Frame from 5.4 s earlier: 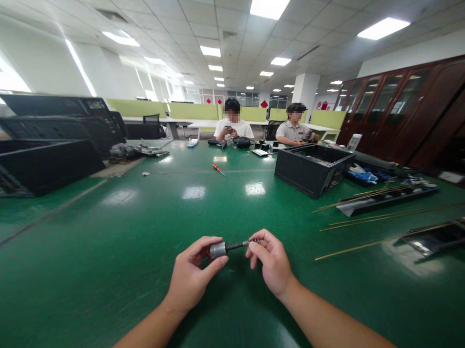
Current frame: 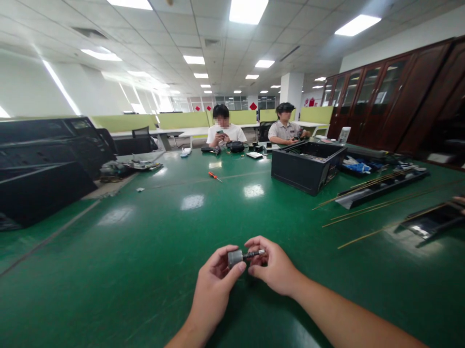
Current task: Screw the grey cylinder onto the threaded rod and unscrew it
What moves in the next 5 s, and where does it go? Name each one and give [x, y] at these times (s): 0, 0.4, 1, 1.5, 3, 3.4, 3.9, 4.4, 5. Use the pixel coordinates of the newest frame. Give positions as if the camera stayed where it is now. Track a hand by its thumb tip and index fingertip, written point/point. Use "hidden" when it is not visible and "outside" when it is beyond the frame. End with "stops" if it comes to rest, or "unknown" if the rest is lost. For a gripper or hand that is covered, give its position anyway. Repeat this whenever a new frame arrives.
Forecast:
right hand: [251, 273]/[245, 249] [247, 269]/[245, 254] [247, 266]/[244, 258] [248, 266]/[245, 259] [248, 265]/[248, 261] stops

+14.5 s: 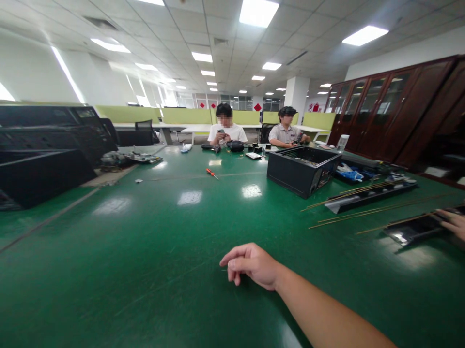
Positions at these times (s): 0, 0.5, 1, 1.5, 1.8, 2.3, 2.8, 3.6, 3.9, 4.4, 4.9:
grey cylinder with threaded rod: hidden [171, 264] [228, 257] stops
right hand: [227, 267]/[221, 267] [234, 266]/[228, 246] [243, 270]/[234, 242] [237, 266]/[233, 250] [236, 266]/[232, 251] [234, 263]/[233, 255] [233, 262]/[233, 257] [233, 263]/[234, 258] [234, 262]/[235, 258] stops

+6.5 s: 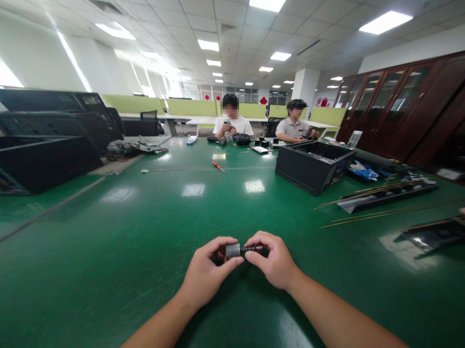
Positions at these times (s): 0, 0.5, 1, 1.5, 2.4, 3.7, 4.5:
right hand: [247, 254]/[246, 252] [248, 253]/[246, 252] [248, 253]/[246, 251] [249, 251]/[247, 250] [251, 250]/[249, 248] [253, 248]/[251, 247] [255, 245]/[254, 245]

